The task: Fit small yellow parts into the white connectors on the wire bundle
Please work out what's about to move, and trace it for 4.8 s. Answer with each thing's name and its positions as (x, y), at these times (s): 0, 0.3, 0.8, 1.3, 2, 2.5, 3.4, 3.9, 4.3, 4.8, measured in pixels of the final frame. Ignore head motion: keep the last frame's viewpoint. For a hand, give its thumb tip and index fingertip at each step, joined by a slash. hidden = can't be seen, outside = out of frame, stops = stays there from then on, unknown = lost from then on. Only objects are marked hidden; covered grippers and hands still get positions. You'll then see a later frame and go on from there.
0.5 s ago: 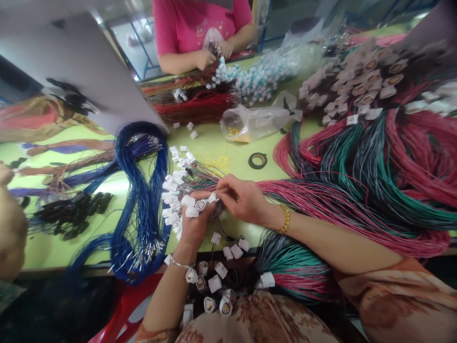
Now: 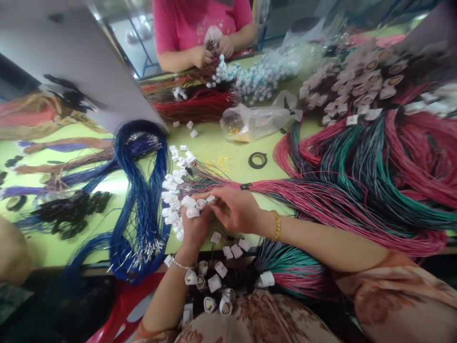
small yellow part: hidden hidden hidden hidden (220, 178) (217, 192) hidden hidden hidden hidden
small yellow part: hidden hidden hidden hidden hidden hidden hidden hidden (221, 180) (215, 194)
right hand: (213, 207)/(203, 198) (228, 225)/(230, 226) (233, 169)/(228, 170) (229, 173)/(225, 175) (220, 181)/(222, 179) (220, 194)/(219, 195) (228, 181)/(223, 182) (235, 163)/(232, 164) (222, 181)/(223, 179) (219, 197)/(219, 198)

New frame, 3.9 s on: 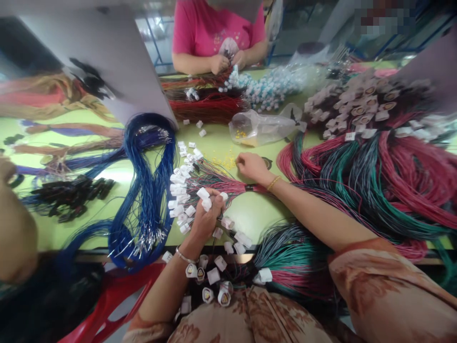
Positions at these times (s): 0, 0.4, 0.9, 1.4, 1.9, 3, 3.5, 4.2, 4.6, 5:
small yellow part: hidden (230, 177) (224, 189) hidden hidden hidden hidden hidden hidden hidden
small yellow part: hidden hidden hidden hidden hidden (227, 180) (220, 193) hidden hidden hidden
left hand: (222, 194)/(218, 199) (221, 195)/(218, 194) (223, 198)/(218, 194) (222, 198)/(218, 194) (223, 195)/(221, 198) (222, 196)/(224, 189) (216, 192)/(216, 200) (216, 191)/(213, 203) unknown
right hand: (240, 164)/(237, 165) (230, 177)/(231, 176) (227, 192)/(227, 193) (228, 191)/(229, 190) (236, 174)/(232, 176) (228, 184)/(227, 182) (227, 194)/(222, 199) (224, 195)/(225, 198) (220, 206)/(210, 200) (223, 194)/(220, 193)

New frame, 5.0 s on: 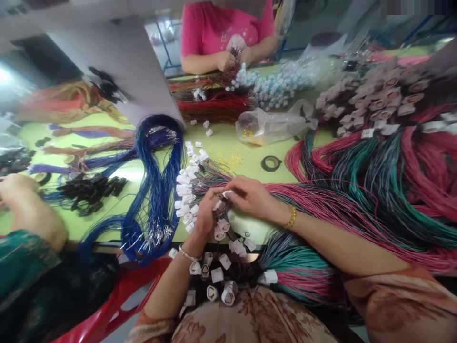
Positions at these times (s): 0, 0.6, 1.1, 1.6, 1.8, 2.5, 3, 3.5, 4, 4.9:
wire bundle with white connectors: (204, 196) (208, 195) (207, 196) (204, 197) (203, 197) (205, 196) (205, 198) (206, 197) (206, 198) (196, 188)
small yellow part: hidden hidden hidden (230, 189) (227, 196) (226, 199) hidden hidden hidden hidden
left hand: (219, 193)/(224, 194) (234, 212)/(236, 202) (235, 216)/(234, 205) (228, 210)/(224, 203) (226, 210)/(224, 203) (227, 210)/(224, 203) (227, 212)/(222, 203) (228, 214)/(220, 204) (236, 226)/(238, 220) (218, 205)/(210, 198)
right hand: (228, 193)/(225, 192) (246, 181)/(244, 184) (242, 163)/(244, 166) (230, 191)/(230, 189) (228, 199)/(228, 196) (230, 201)/(228, 202) (229, 201)/(227, 204) (231, 205)/(232, 209) (226, 207)/(221, 208) (212, 200)/(214, 202)

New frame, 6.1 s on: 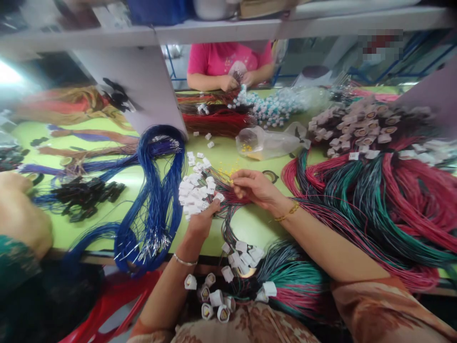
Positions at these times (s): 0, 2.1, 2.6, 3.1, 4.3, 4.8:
wire bundle with white connectors: (200, 193) (212, 204) (205, 203) (198, 201) stops
small yellow part: hidden hidden (241, 173) (227, 193) (226, 194) hidden
left hand: (221, 199)/(215, 196) (231, 206)/(229, 204) unknown
right hand: (232, 182)/(233, 180) (248, 170)/(243, 168) (239, 174)/(242, 170) (226, 195)/(226, 193) (226, 196)/(230, 193) (225, 195)/(232, 190)

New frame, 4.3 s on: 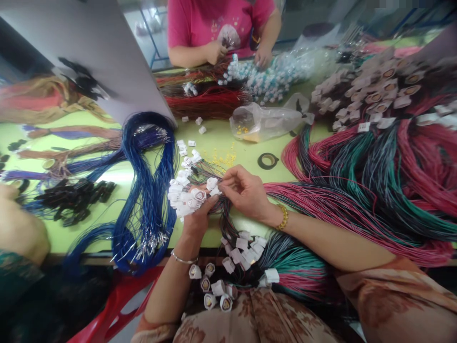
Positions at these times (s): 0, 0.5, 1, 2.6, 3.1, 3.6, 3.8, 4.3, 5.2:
right hand: (220, 187)/(223, 184) (218, 187)/(225, 180) (215, 203)/(209, 196) (222, 185)/(220, 189) (222, 188)/(221, 189) (213, 196)/(207, 189) (215, 191)/(217, 191) (242, 163)/(238, 166) (228, 176)/(231, 174)

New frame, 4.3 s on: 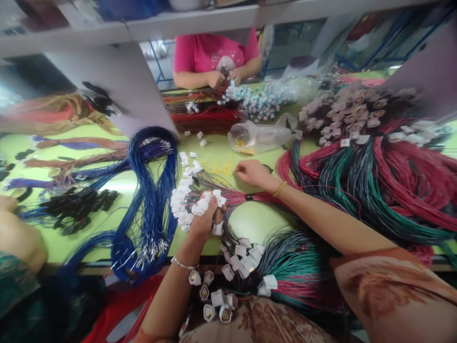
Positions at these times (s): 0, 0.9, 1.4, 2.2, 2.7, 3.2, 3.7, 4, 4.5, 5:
small yellow part: hidden (228, 181) (228, 190) (229, 191) (225, 196) hidden hidden hidden hidden hidden
left hand: (216, 194)/(217, 197) (220, 201)/(217, 196) (222, 202)/(220, 197) (221, 202)/(217, 196) (224, 205)/(221, 198) (224, 207)/(222, 199) (220, 202)/(217, 199) (218, 197)/(212, 194) (221, 200)/(219, 198) (220, 200)/(219, 198)
right hand: (240, 173)/(237, 176) (228, 183)/(231, 182) (230, 191)/(226, 188) (228, 191)/(227, 190) (230, 195)/(226, 199) (227, 198)/(226, 201) (223, 214)/(213, 209) (241, 179)/(235, 182) (235, 183)/(234, 185) (224, 187)/(225, 183)

